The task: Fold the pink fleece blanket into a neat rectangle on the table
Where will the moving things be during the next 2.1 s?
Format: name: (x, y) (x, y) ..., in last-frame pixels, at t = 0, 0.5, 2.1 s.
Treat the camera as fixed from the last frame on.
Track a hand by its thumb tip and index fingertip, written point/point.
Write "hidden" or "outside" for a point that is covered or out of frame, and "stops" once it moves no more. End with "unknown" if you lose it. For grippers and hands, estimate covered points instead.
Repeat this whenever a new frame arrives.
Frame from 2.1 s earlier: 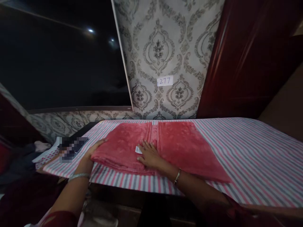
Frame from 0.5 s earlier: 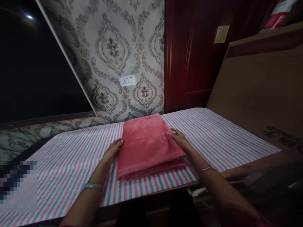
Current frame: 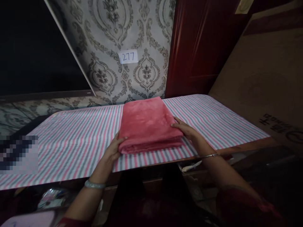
pink fleece blanket: (148, 124) (133, 135) (143, 128)
left hand: (128, 137)/(126, 127) (89, 150)/(94, 147) unknown
right hand: (170, 124)/(170, 116) (162, 136)/(165, 127) (174, 129)/(176, 127)

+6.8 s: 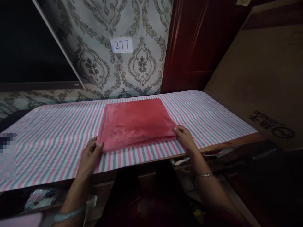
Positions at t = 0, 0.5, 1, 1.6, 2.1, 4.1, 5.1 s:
pink fleece blanket: (136, 123) (136, 123) (136, 125) (137, 123) (134, 123) (135, 132) (134, 132)
right hand: (173, 128)/(172, 131) (173, 130)/(174, 133) (174, 130)/(175, 124) (148, 144)/(143, 132) (169, 137)/(159, 125) (161, 108)/(161, 109) (158, 124)/(160, 128)

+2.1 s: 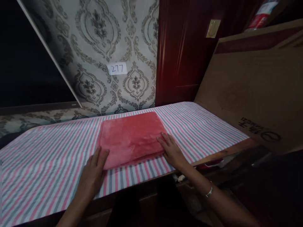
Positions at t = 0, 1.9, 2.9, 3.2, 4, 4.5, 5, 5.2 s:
pink fleece blanket: (132, 138) (133, 148) (132, 148) (130, 147) stops
left hand: (101, 167)/(108, 152) (101, 123)/(100, 126) (101, 141)/(96, 145) (97, 142)/(96, 148) (87, 152)/(87, 155) (83, 176)/(80, 159) (80, 178)/(81, 163) (81, 181)/(78, 164)
right hand: (167, 150)/(157, 138) (157, 121)/(158, 122) (156, 138)/(158, 141) (157, 139)/(161, 144) (157, 146)/(158, 147) (162, 163)/(163, 160) (163, 163)/(167, 166) (166, 166)/(170, 150)

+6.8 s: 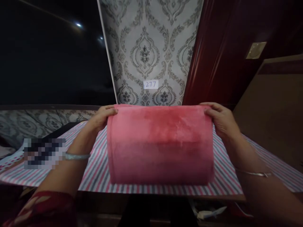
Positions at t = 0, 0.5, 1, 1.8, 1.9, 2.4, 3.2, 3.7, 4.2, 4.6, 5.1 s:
pink fleece blanket: (161, 142) (161, 160) (158, 162) (156, 161) (157, 162) (157, 161) (156, 160) (156, 160) (165, 113) (164, 148) (163, 150)
left hand: (118, 112)/(119, 110) (132, 131)/(131, 132) (134, 135)/(134, 133) (135, 131)/(134, 132) (136, 132)/(135, 132) (135, 131)/(133, 133) (134, 130)/(132, 133) unknown
right hand: (202, 110)/(199, 105) (179, 130)/(179, 135) (177, 130)/(178, 133) (182, 132)/(182, 136) (181, 131)/(182, 135) (183, 133)/(182, 136) (182, 141)/(184, 140) (182, 138)/(180, 141) (198, 124)/(199, 117) (204, 156)/(199, 154) (194, 156)/(190, 153)

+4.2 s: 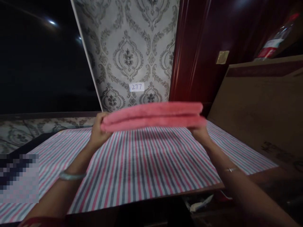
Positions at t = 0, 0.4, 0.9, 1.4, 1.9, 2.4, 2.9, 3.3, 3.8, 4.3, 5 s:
pink fleece blanket: (152, 117) (154, 151) (153, 153) (154, 153) (154, 153) (154, 153) (154, 154) (152, 154) (153, 154) (150, 154) (151, 151)
left hand: (114, 127)/(108, 118) (116, 154)/(117, 155) (123, 151)/(121, 151) (147, 146)/(144, 137) (147, 146)/(143, 137) (151, 133)/(149, 128) (151, 135)/(148, 130) (141, 134)/(138, 130) (145, 137)/(143, 130) (124, 135)/(119, 133) (150, 155)/(149, 144)
right hand: (183, 124)/(183, 118) (191, 154)/(187, 153) (182, 156)/(179, 153) (154, 145)/(155, 137) (153, 145)/(155, 136) (160, 129)/(160, 127) (160, 133)/(161, 130) stops

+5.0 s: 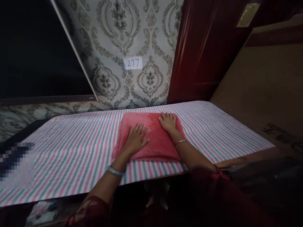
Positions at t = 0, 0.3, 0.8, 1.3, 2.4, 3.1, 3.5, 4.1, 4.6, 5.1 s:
left hand: (149, 139)/(148, 128) (150, 139)/(149, 128) (125, 138)/(124, 130) (120, 158)/(119, 148) (114, 157)/(118, 149) (119, 154)/(117, 149) (120, 154)/(118, 148) (106, 152)/(109, 145) (138, 147)/(133, 134) (139, 144)/(134, 132)
right hand: (160, 118)/(162, 113) (159, 137)/(160, 127) (161, 139)/(162, 129) (161, 139)/(161, 130) (162, 139)/(161, 130) (200, 157)/(197, 158) (190, 152)/(190, 148) (194, 149)/(194, 146) (165, 145)/(169, 133) (166, 142)/(167, 131)

